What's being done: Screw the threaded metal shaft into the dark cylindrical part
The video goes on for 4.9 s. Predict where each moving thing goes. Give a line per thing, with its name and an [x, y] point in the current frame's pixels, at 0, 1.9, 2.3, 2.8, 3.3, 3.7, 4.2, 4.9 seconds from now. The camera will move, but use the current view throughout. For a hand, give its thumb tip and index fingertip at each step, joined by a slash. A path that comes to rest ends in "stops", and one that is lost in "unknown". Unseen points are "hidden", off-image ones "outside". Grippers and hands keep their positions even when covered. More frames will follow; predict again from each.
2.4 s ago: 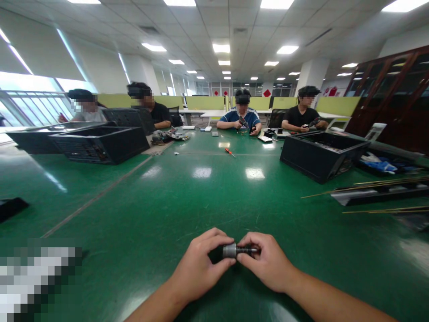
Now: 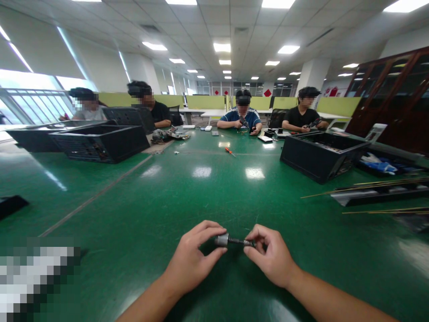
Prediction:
dark cylindrical part with silver collar: [221, 241] [90, 289] [90, 289] [125, 258] [148, 239] [226, 236] [225, 245] [225, 246]
threaded metal shaft: [249, 243] [240, 259] [211, 249] [178, 238] [148, 227] [240, 229] [243, 244] [244, 244]
left hand: [222, 246]/[228, 234] [249, 269]/[254, 255] unknown
right hand: [245, 249]/[248, 247] [244, 253]/[234, 276] [238, 258]/[220, 258] [234, 273]/[218, 261] [234, 274]/[223, 249] [245, 252]/[242, 220] [239, 256]/[236, 241] [237, 249]/[235, 245]

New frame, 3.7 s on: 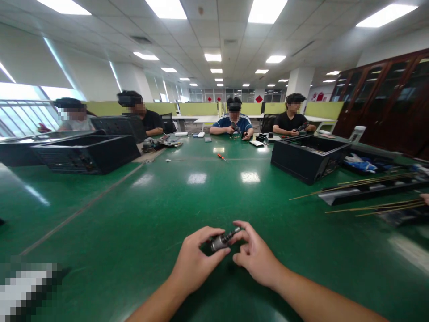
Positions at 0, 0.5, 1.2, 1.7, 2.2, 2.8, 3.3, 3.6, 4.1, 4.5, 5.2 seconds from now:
dark cylindrical part with silver collar: [217, 244] [211, 251] [212, 253] [211, 252] [211, 251] [210, 251] [209, 251] stops
threaded metal shaft: [231, 236] [234, 251] [235, 251] [235, 249] [234, 249] [235, 249] [235, 247] stops
left hand: [227, 248]/[227, 235] [221, 258]/[226, 245] [221, 260]/[225, 246] [221, 259]/[225, 245] [220, 259]/[224, 246] [220, 257]/[224, 244] [220, 257]/[223, 244] stops
right hand: [235, 259]/[233, 226] [229, 263]/[227, 249] [228, 257]/[226, 252] [228, 256]/[227, 253] [227, 254]/[228, 253] [228, 254]/[229, 252] [228, 251]/[230, 253] [228, 250]/[230, 252] [228, 250]/[231, 250] [230, 245]/[233, 251] [232, 242]/[235, 252]

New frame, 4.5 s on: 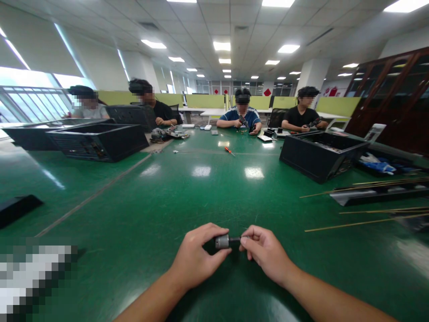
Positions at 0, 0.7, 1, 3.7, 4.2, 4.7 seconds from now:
dark cylindrical part with silver collar: [221, 242] [219, 242] [220, 242] outside [93, 291] [118, 272]
threaded metal shaft: [246, 240] [246, 239] [246, 239] hidden hidden [113, 264]
right hand: [239, 239]/[241, 244] [241, 235]/[244, 245] [242, 236]/[244, 242] [230, 286]/[217, 281] [231, 293]/[215, 279] [229, 296]/[217, 260]

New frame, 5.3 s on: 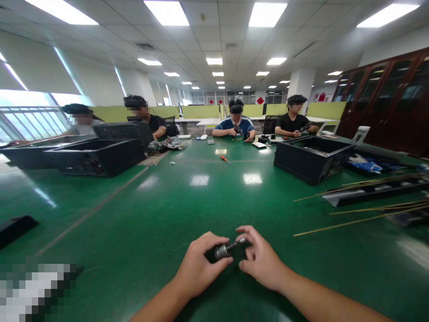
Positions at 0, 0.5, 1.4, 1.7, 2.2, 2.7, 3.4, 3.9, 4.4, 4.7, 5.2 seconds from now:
dark cylindrical part with silver collar: [220, 253] [222, 257] [222, 258] [221, 256] [220, 254] [219, 252] [217, 249] [215, 248] [213, 246] stops
threaded metal shaft: [235, 245] [242, 255] [241, 255] [240, 253] [240, 253] [239, 253] [239, 250] [239, 250] [240, 248] stops
left hand: [229, 258]/[230, 242] [229, 262]/[237, 247] [228, 263]/[236, 251] [226, 263]/[234, 249] [227, 261]/[232, 247] [225, 261]/[230, 247] [223, 257]/[228, 243] [220, 255]/[226, 242] [217, 252]/[223, 240] stops
right hand: [242, 268]/[236, 235] [235, 265]/[233, 249] [233, 262]/[235, 256] [231, 259]/[234, 257] [231, 260]/[235, 256] [233, 262]/[235, 254] [233, 253]/[236, 254] [235, 258]/[236, 251] [235, 256]/[237, 249] stops

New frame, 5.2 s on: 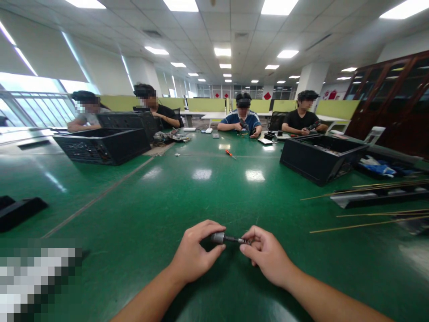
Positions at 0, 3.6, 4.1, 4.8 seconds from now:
dark cylindrical part with silver collar: [217, 238] [90, 289] [90, 289] [223, 233]
threaded metal shaft: [246, 241] hidden [72, 279] [226, 224]
right hand: [239, 248]/[243, 244] [237, 296]/[219, 280] [236, 300]/[219, 282] [236, 271]/[233, 263]

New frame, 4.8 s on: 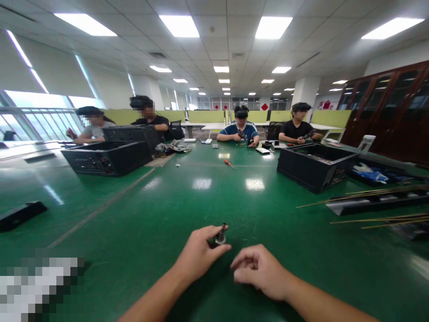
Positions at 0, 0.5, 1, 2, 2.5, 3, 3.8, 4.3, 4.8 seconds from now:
dark cylindrical part with silver collar: [220, 239] [222, 255] [224, 253] [222, 252] [221, 252] [220, 251] [217, 249] [216, 247] [213, 245]
threaded metal shaft: [223, 230] [239, 252] [241, 251] [241, 250] [240, 251] [240, 249] [239, 249] [239, 246] [238, 245]
left hand: [225, 246]/[226, 227] [232, 263]/[234, 253] [233, 263]/[235, 252] [232, 262]/[233, 250] [231, 261]/[232, 250] [228, 260]/[231, 249] [225, 256]/[228, 245] [224, 255]/[227, 244] [222, 253]/[224, 241]
right hand: [233, 277]/[230, 270] [241, 265]/[235, 251] [237, 257]/[235, 258] [238, 258]/[237, 258] [238, 257]/[237, 258] [237, 256]/[238, 257] [237, 255]/[237, 255] [237, 253]/[239, 255] [238, 251]/[239, 254]

